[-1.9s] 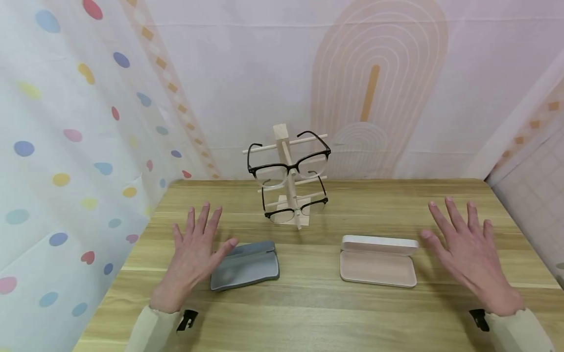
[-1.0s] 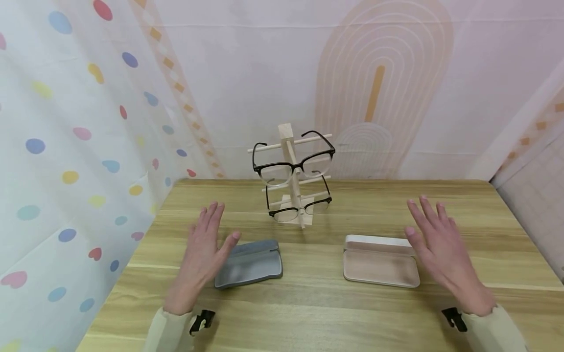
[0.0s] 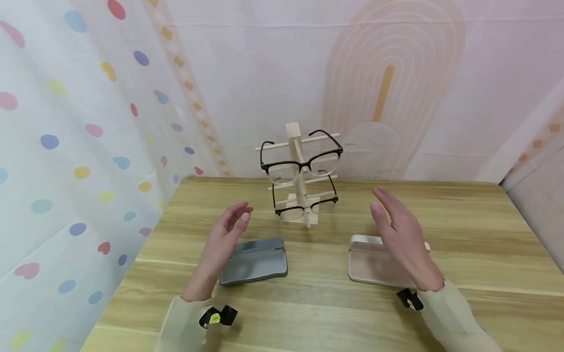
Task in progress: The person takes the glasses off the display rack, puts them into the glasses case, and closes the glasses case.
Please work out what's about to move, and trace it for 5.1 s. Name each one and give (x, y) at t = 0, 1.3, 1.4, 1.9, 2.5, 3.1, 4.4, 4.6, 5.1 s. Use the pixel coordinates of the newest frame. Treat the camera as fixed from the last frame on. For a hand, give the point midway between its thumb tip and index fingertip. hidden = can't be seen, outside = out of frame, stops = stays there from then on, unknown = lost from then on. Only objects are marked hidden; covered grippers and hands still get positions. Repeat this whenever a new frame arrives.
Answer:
thin half-rim glasses with metal bridge: (308, 206) (308, 206) (306, 207) (306, 206) (307, 210) (310, 225) (332, 256) (337, 257) (348, 258)
left hand: (237, 208) (255, 205) (256, 205) (260, 203) (261, 205) (262, 220) (280, 248) (284, 248) (298, 245)
right hand: (359, 196) (324, 186) (322, 187) (319, 186) (321, 187) (325, 199) (351, 228) (356, 230) (370, 234)

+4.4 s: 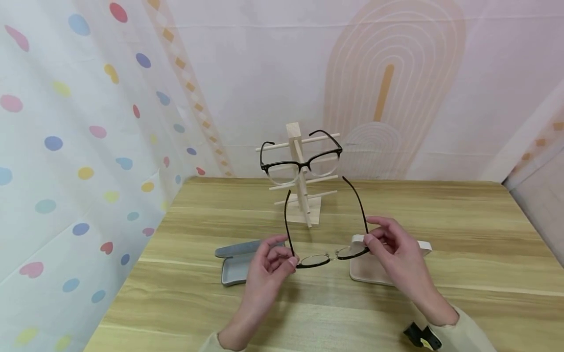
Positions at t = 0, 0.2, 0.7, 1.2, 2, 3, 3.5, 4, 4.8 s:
thin half-rim glasses with metal bridge: (332, 256) (337, 257) (348, 258) (356, 258) (362, 253) (361, 251) stops
left hand: (281, 248) (285, 248) (298, 245) (305, 240) (312, 233) (313, 234) (313, 235) stops
right hand: (351, 228) (357, 230) (371, 234) (379, 235) (385, 238) (381, 247) stops

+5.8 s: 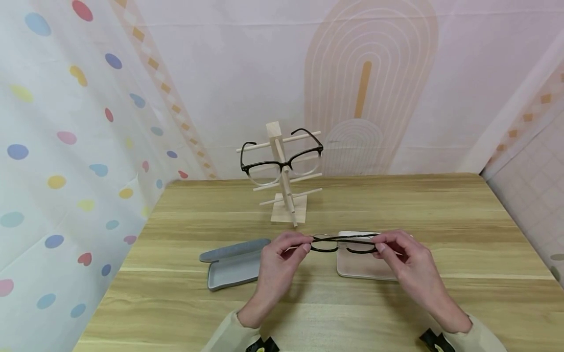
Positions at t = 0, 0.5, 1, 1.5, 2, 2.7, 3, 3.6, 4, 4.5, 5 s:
thin half-rim glasses with metal bridge: (343, 244) (345, 245) (346, 244) (349, 244) (356, 253) (362, 257) (367, 257) (371, 258) stops
left hand: (299, 242) (301, 244) (300, 244) (301, 244) (307, 247) (315, 252) (320, 250) (325, 250) stops
right hand: (361, 242) (363, 243) (366, 242) (371, 245) (377, 248) (382, 253) (385, 254) stops

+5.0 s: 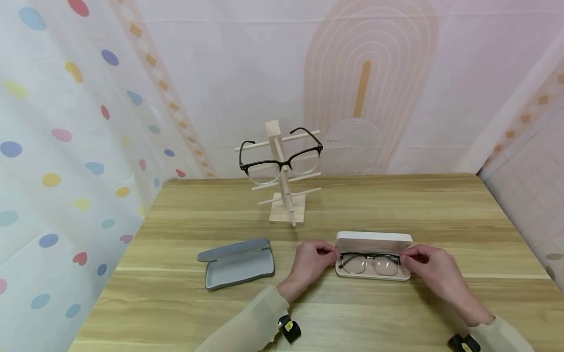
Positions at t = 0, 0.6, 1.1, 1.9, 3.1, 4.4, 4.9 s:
left hand: (325, 253) (319, 248) (319, 231) (328, 230) (332, 243) (335, 263) (335, 264)
right hand: (386, 256) (399, 252) (398, 230) (387, 232) (384, 245) (383, 264) (383, 262)

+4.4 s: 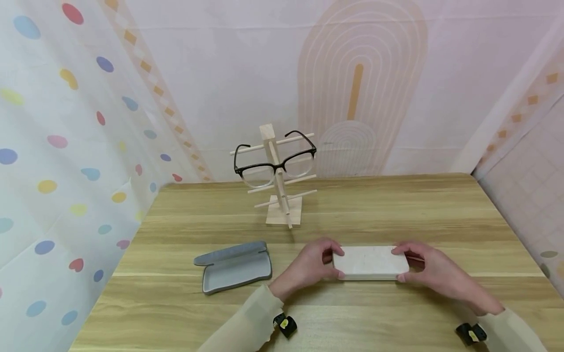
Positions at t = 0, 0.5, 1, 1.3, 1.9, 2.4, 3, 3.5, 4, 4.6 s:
left hand: (331, 265) (332, 265) (332, 261) (322, 254) (289, 243) (254, 228) (224, 212) (212, 196) (210, 180) (212, 166)
right hand: (379, 265) (379, 262) (376, 243) (379, 236) (371, 226) (358, 214) (337, 192) (325, 171) (316, 156) (306, 142)

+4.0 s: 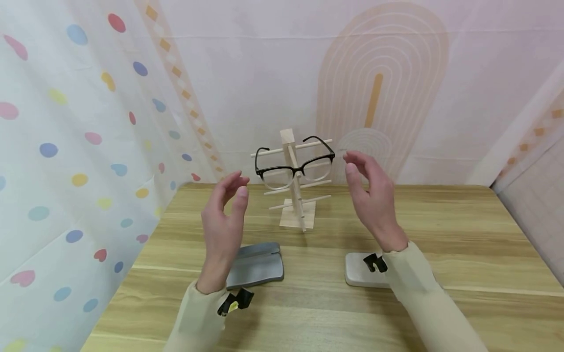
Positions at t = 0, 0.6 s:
left hand: (232, 179) (234, 166)
right hand: (334, 161) (324, 147)

